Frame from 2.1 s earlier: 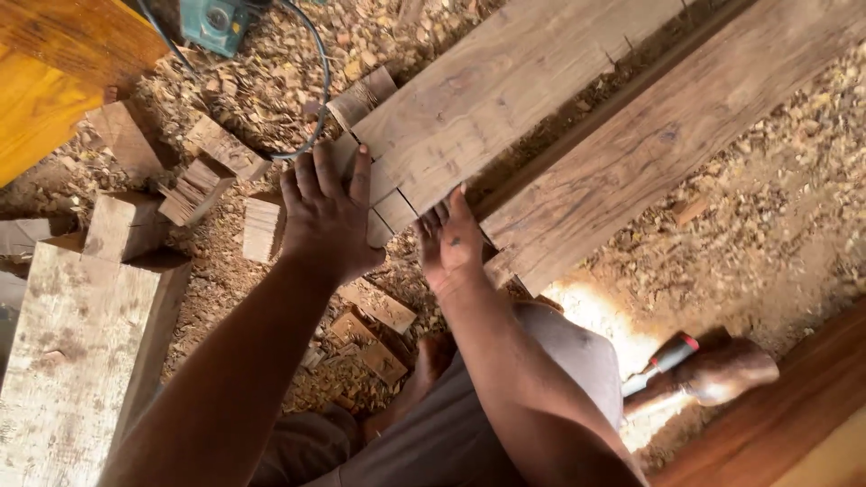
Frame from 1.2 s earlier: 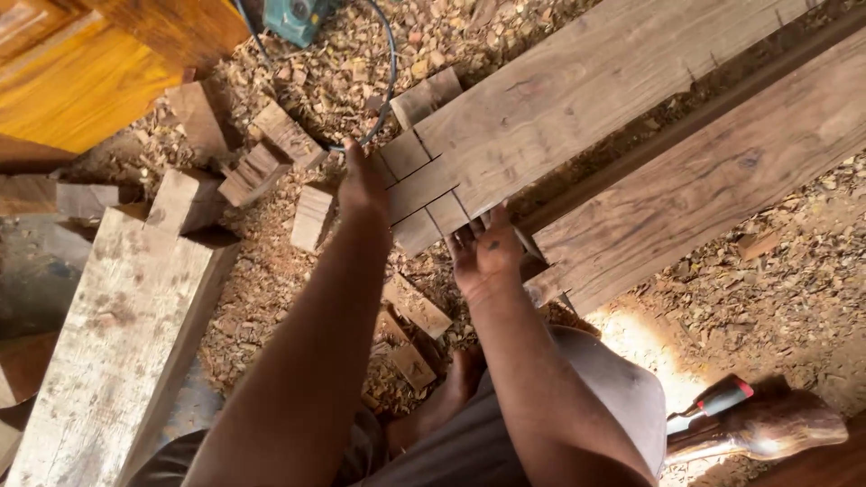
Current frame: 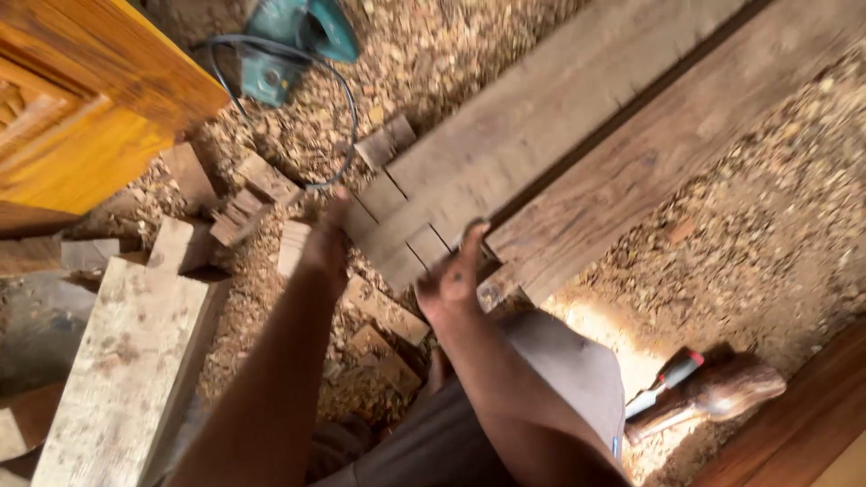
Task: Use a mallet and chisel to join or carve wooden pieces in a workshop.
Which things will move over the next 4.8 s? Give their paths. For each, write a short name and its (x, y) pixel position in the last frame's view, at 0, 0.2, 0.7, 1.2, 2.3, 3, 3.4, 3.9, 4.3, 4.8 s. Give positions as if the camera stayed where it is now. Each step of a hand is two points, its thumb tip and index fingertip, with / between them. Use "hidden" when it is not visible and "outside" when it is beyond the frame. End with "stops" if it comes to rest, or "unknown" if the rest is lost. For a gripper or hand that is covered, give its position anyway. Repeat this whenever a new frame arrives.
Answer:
long wooden plank with saw cuts: (548, 111) (552, 123) (463, 144) (434, 159) (530, 263) (512, 243) stops
wooden mallet: (714, 394) (714, 394) (714, 394) (714, 394) (714, 394) (757, 362) (583, 358) (475, 374) stops
chisel with red and grey handle: (667, 380) (667, 380) (667, 380) (667, 380) (667, 380) (732, 347) (524, 405) (301, 357) (287, 354) (299, 371)
left hand: (336, 202)/(336, 208) (380, 223)/(359, 233) (303, 291)/(297, 288) (290, 305)/(281, 305) (378, 329)/(308, 280) (412, 377)/(382, 335) (521, 440)/(498, 357) (334, 362)/(303, 351) (330, 358)/(301, 344) (341, 374)/(318, 359)
right hand: (462, 239)/(434, 232) (462, 222)/(459, 234) (411, 296)/(409, 304) (473, 359)/(447, 351) (681, 385)/(688, 394) (707, 368)/(699, 350) (572, 457)/(566, 397) (485, 437)/(491, 410) (484, 428)/(490, 403) (483, 422)/(491, 402)

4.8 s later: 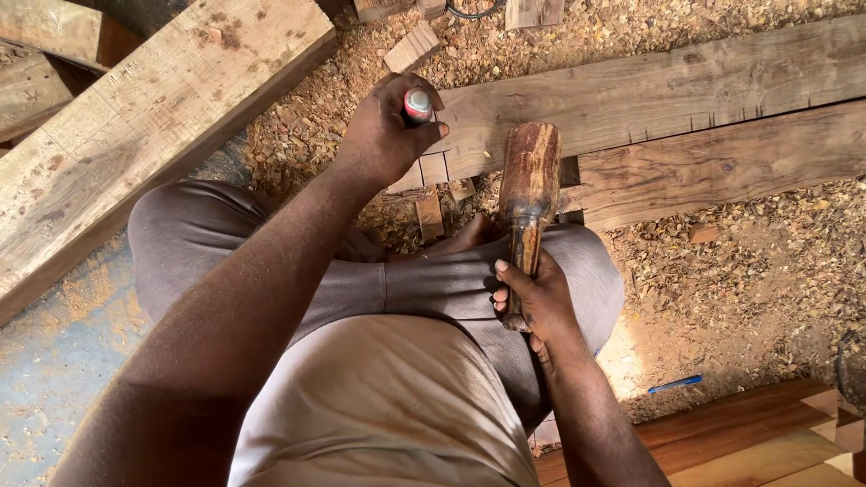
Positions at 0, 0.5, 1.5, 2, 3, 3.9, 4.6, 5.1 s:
wooden mallet: (528, 207) (533, 207) (548, 145) (804, 255) (710, 158) (519, 160) (476, 186) (575, 248)
chisel with red and grey handle: (417, 107) (439, 97) (431, 129) (432, 141) (425, 153) (429, 151) (417, 155) (445, 159)
left hand: (447, 130)/(438, 107) (463, 124)/(454, 110) (451, 158)/(452, 144) (450, 174)/(448, 151) (441, 179)/(444, 157) (438, 181)/(445, 147) (434, 182)/(443, 151) (431, 181)/(438, 166)
right hand: (500, 261)/(509, 257) (500, 269)/(513, 254) (560, 249)/(558, 203) (600, 245)/(585, 210) (628, 277)/(598, 228) (538, 232)/(533, 221) (506, 250)/(513, 221) (575, 299)/(568, 300)

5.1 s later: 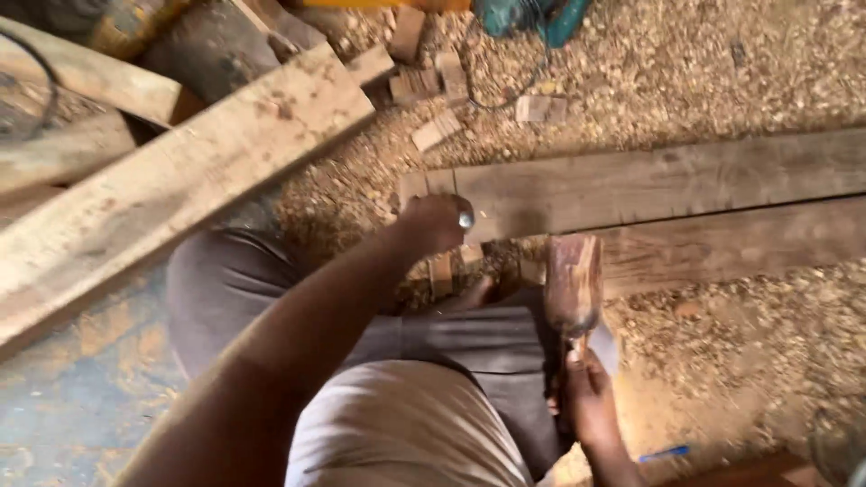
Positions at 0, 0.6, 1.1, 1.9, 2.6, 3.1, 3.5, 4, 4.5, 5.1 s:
wooden mallet: (574, 311) (560, 308) (556, 305) (560, 310) (557, 315) (556, 313) (625, 247) (747, 230) (752, 212) (728, 213)
chisel with red and grey handle: (464, 219) (472, 216) (492, 223) (473, 183) (497, 184) (499, 178) (481, 191) (484, 197) (478, 200) (474, 201)
left hand: (451, 237)/(457, 224) (456, 238)/(466, 220) (484, 248)/(480, 217) (480, 213)/(486, 198) (498, 212)/(506, 196) (494, 208)/(501, 195) (487, 217)/(490, 200) (492, 223)/(492, 209) (487, 225)/(488, 201) (484, 226)/(484, 208)
right hand: (573, 360)/(566, 361) (567, 350)/(554, 356) (563, 353)/(553, 358) (565, 357)/(554, 363) (562, 357)/(551, 363) (561, 356)/(550, 360) (583, 329)/(579, 301) (654, 310)/(644, 267) (692, 305)/(678, 262) (676, 310)/(662, 278)

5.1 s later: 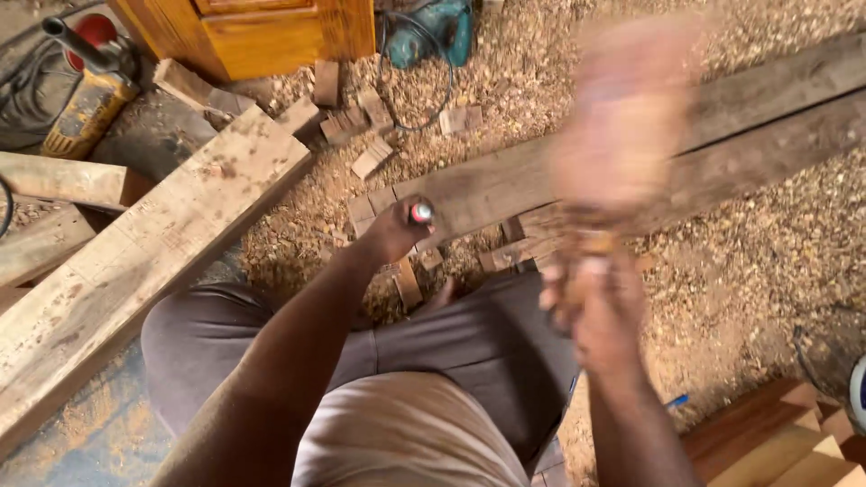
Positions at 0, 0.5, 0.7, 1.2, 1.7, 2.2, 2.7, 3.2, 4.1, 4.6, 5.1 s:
wooden mallet: (612, 162) (463, 232) (616, 169) (499, 216) (436, 236) (717, 197) (528, 303) (534, 297) (525, 298) (528, 301) (455, 224)
chisel with red and grey handle: (421, 212) (409, 217) (419, 214) (418, 214) (417, 215) (415, 215) (441, 213) (344, 247) (381, 174) (404, 193) (398, 201)
left hand: (435, 232)/(433, 216) (429, 227)/(430, 207) (431, 227)/(429, 210) (428, 224)/(427, 205) (421, 223)/(424, 212) (431, 235)/(425, 218) (449, 224)/(431, 221) (375, 250)/(372, 246) (406, 184)/(393, 171) (416, 213)/(417, 199) (424, 212)/(425, 206)
right hand: (594, 254)/(581, 232) (478, 269)/(487, 255) (595, 235)/(584, 225) (510, 253)/(512, 252) (465, 277)/(475, 261) (534, 246)/(520, 227) (525, 344)/(531, 337) (531, 332)/(533, 338) (526, 328)/(530, 340) (526, 331)/(531, 339) (471, 273)/(486, 245)

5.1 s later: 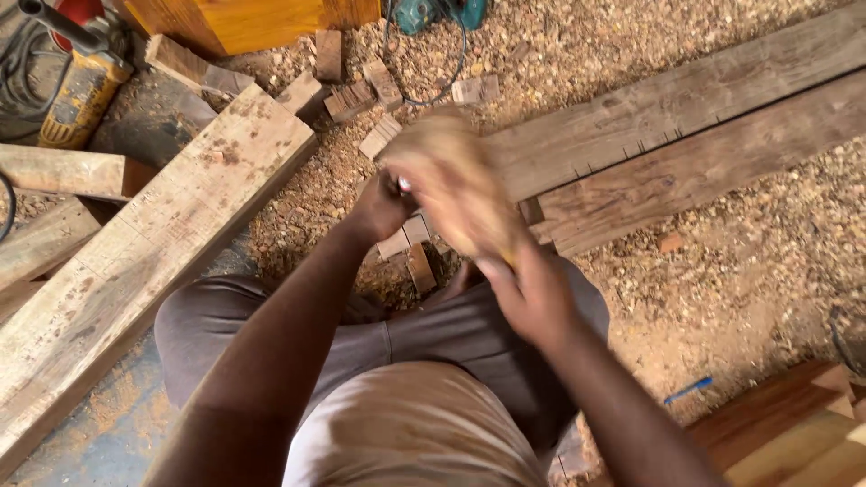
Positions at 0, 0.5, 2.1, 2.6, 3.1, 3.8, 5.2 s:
wooden mallet: (463, 206) (429, 188) hidden (453, 159) (528, 94) (552, 272) (558, 275)
chisel with red and grey handle: (403, 184) hidden (411, 179) (404, 171) (414, 172) (430, 167) (473, 175)
left hand: (431, 194)/(432, 187) (427, 186)/(428, 172) (434, 195)/(433, 182) (428, 192)/(426, 173) (433, 186)/(431, 174) (444, 170)/(446, 168) (498, 192)/(486, 163)
right hand: (482, 256)/(496, 226) (476, 232)/(493, 209) unknown

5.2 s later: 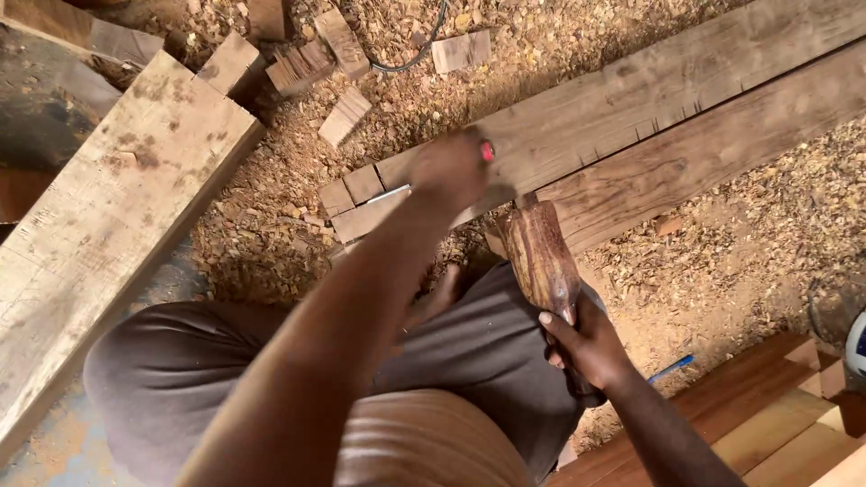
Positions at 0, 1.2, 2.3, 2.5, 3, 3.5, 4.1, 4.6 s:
wooden mallet: (552, 284) (553, 286) (535, 295) (498, 280) (423, 270) (584, 174) (785, 260) (485, 219)
chisel with red and grey handle: (453, 165) (297, 222) (335, 216) (355, 226) (354, 210) (355, 215) (360, 212) (344, 198)
left hand: (485, 187)/(469, 150) (326, 243)/(322, 224) (366, 237)/(363, 228) (387, 241)/(377, 232) (385, 235)/(382, 215) (383, 244)/(378, 226) (383, 240)/(380, 213) (375, 226)/(373, 200)
right hand: (544, 313)/(552, 296) (544, 316)/(552, 295) (534, 332)/(544, 302) (498, 356)/(520, 293) (428, 373)/(474, 262) (491, 293)/(521, 221) outside/(841, 158) (500, 265)/(509, 214)

